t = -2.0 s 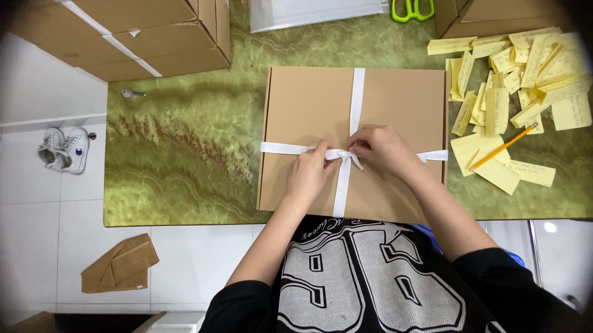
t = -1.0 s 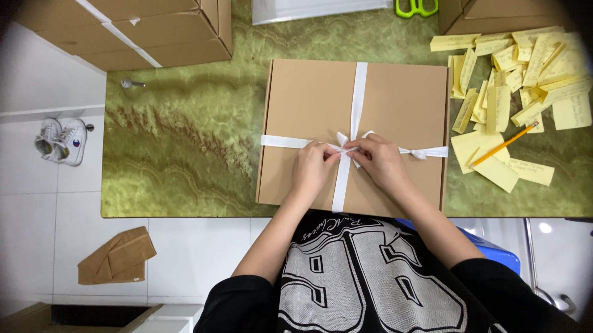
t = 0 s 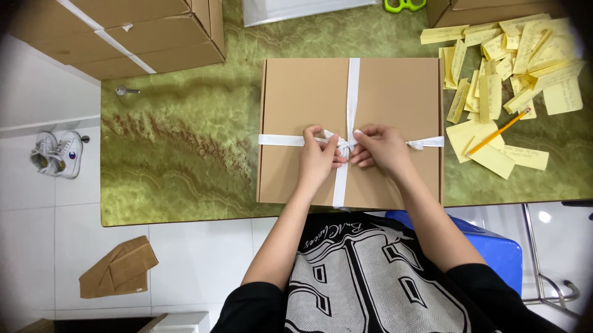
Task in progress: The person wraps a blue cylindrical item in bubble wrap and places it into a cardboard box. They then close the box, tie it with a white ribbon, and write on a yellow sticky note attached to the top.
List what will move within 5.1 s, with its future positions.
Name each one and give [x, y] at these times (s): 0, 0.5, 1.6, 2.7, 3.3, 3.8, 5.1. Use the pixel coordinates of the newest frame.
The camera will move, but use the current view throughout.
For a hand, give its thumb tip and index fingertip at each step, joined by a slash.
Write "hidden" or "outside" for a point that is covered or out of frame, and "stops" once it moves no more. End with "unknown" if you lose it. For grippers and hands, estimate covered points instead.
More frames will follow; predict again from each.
yellow pencil: [498, 132] [498, 132] [503, 138] [565, 164] [545, 156] outside [510, 88]
rectangular yellow sticky note: [492, 158] [492, 158] hidden [513, 164] [496, 158] [543, 161] [387, 100]
square yellow sticky note pad: [473, 139] [473, 139] [497, 138] [483, 149] [470, 146] [486, 143] [473, 147]
left hand: [334, 136]/[321, 131] [322, 139]/[326, 142] [480, 165]/[484, 165] [477, 198]/[467, 193] [471, 182]/[468, 168] [516, 157]/[496, 154] [365, 95]/[365, 90]
right hand: [354, 135]/[358, 135] [363, 139]/[364, 140] [473, 151]/[476, 158] [529, 176]/[524, 174] [519, 169]/[514, 167] [567, 182]/[563, 179] [470, 92]/[471, 90]

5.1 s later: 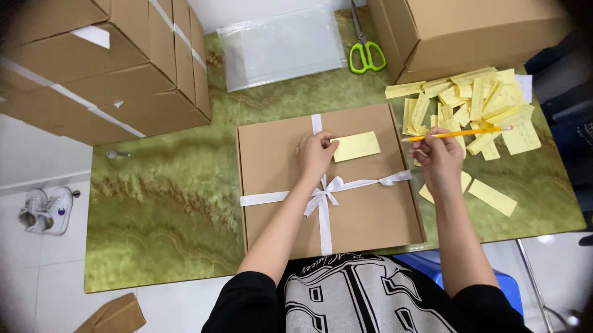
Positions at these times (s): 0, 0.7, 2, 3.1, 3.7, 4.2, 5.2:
yellow pencil: [458, 133] [391, 127] [376, 144] [379, 140] [382, 140] [389, 130] [400, 133]
left hand: [336, 142]/[336, 137] [330, 146]/[325, 146] [324, 153]/[317, 132] [324, 150]/[317, 131] [323, 150]/[321, 133] [323, 150]/[331, 141] [325, 152]/[333, 144]
right hand: [427, 136]/[428, 134] [348, 128]/[351, 125] [335, 152]/[333, 149] [339, 150]/[337, 148] [342, 147]/[341, 144] [344, 145]/[343, 142] [351, 132]/[350, 129]

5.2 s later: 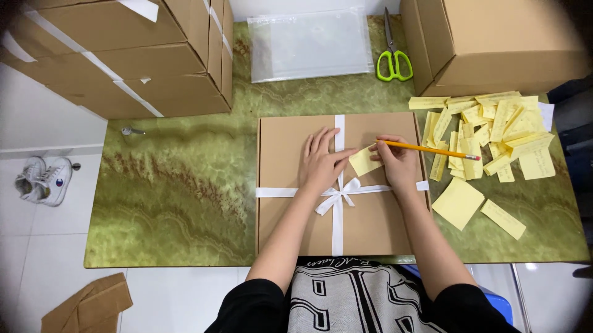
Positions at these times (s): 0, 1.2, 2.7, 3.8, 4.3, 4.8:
yellow pencil: [428, 149] [413, 149] [415, 150] [418, 152] stops
left hand: [348, 159]/[357, 152] [348, 157]/[344, 132] [347, 156]/[344, 137] stops
right hand: [378, 142]/[376, 138] [365, 155]/[364, 150] [371, 156]/[369, 153] [373, 153]/[371, 150] stops

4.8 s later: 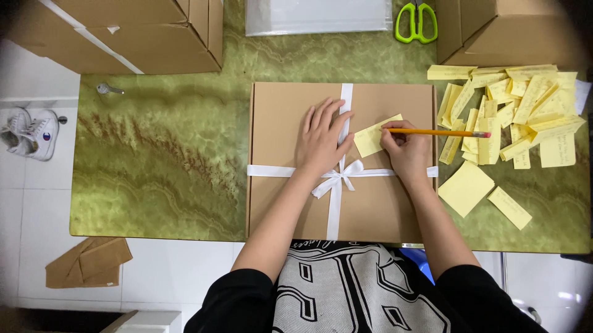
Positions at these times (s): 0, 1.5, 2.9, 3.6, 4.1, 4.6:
yellow pencil: [436, 132] [440, 133] [460, 124] [455, 127] [457, 126] [467, 124]
right hand: [385, 131]/[383, 128] [389, 129]/[387, 125] [401, 121]/[400, 117] [401, 123]/[400, 119] [404, 121]/[404, 116] [399, 123]/[397, 118]

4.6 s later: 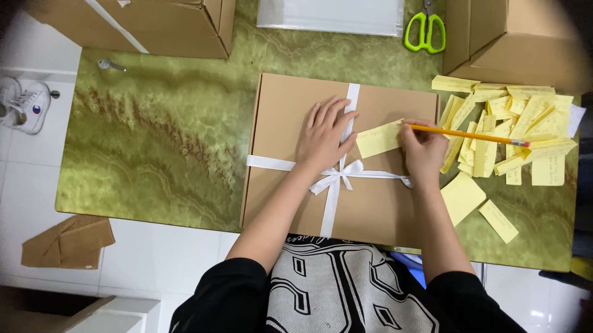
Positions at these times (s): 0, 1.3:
yellow pencil: [468, 135] [421, 146]
right hand: [401, 128]/[400, 123] [370, 144]/[368, 142]

